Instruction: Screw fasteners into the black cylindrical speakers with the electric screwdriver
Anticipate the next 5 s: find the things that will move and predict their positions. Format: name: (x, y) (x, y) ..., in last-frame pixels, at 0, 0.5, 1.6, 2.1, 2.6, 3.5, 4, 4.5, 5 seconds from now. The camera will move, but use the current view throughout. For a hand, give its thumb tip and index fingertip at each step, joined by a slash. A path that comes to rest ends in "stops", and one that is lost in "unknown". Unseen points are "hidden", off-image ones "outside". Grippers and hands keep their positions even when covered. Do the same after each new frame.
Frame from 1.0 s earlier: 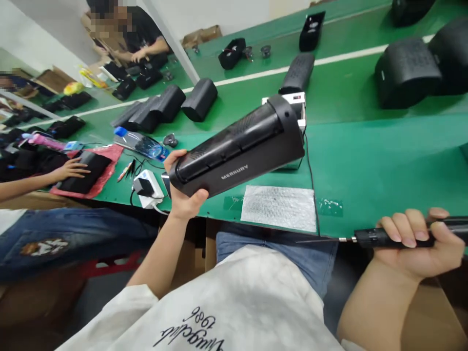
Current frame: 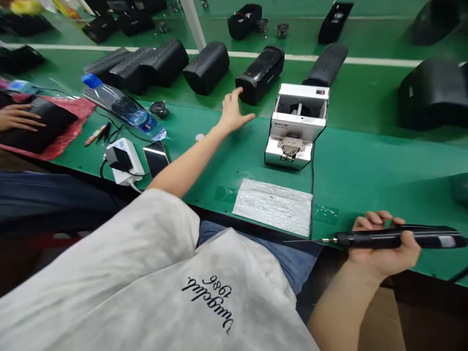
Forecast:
black cylindrical speaker: (327, 64) (327, 64) (327, 64) hidden hidden (307, 217) (293, 198) (282, 204) (281, 204)
black electric screwdriver: (395, 238) (375, 239) (374, 233) (366, 230) (368, 225) (368, 261) (368, 223) (368, 157) (369, 3)
left hand: (254, 119)/(243, 98) (240, 171)/(239, 173) (314, 59)/(306, 70) unknown
right hand: (405, 235)/(396, 224) (400, 229)/(400, 224) (394, 223)/(380, 217) (392, 219)/(371, 211) (393, 213)/(375, 204) (389, 250)/(355, 232) unknown

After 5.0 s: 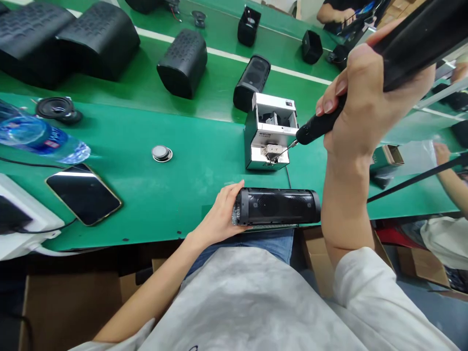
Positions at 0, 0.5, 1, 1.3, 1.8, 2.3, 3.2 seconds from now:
black cylindrical speaker: (278, 207) (277, 206) (275, 208) (271, 209) (268, 207) (278, 209) (278, 207)
black electric screwdriver: (380, 73) (339, 94) (286, 120) (272, 132) (307, 109) (414, 85) (368, 90)

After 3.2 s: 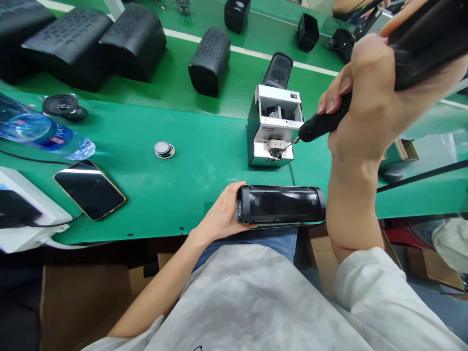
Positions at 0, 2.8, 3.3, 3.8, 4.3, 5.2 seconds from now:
black cylindrical speaker: (281, 205) hidden (261, 206) (281, 205) stops
black electric screwdriver: (384, 73) (312, 74) (313, 98) (458, 103) (405, 58) (385, 74)
right hand: (362, 42)/(394, 34) (239, 144)/(262, 99) (277, 139)/(295, 129) unknown

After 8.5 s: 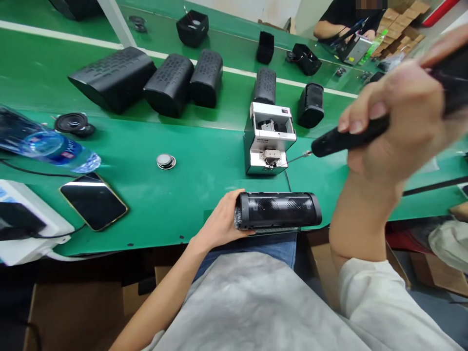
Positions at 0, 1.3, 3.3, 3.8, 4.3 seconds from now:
black cylindrical speaker: (278, 212) (274, 211) (276, 211) (275, 216) (273, 223)
black electric screwdriver: hidden (448, 163) (338, 118) (319, 168) (271, 291)
left hand: (251, 230)/(247, 191) (251, 227)/(245, 191) (253, 231)/(245, 186) (256, 235)/(248, 188) (259, 235)/(248, 188)

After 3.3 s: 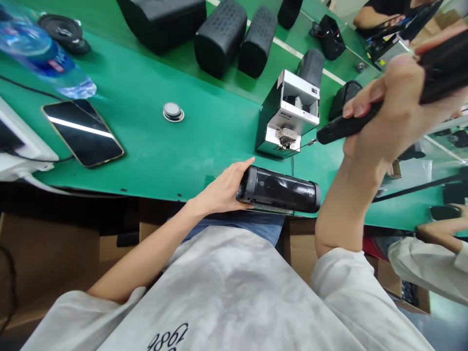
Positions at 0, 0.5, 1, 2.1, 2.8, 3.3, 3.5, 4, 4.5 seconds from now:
black cylindrical speaker: (279, 190) (278, 194) (274, 200) (282, 192) stops
black electric screwdriver: (391, 98) (375, 135) (335, 226) outside (446, 46) (448, 59) (451, 63) (450, 60) (436, 63)

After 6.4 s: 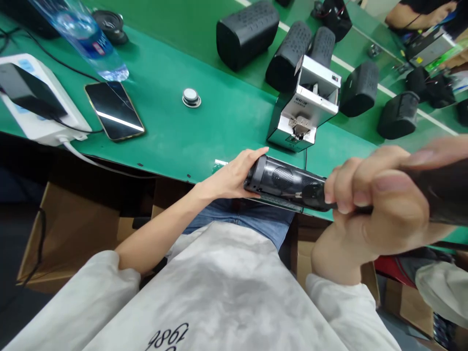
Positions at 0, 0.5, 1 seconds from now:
black electric screwdriver: (413, 190) (425, 182) hidden
right hand: (406, 174)/(427, 167) (345, 174)/(405, 162) unknown

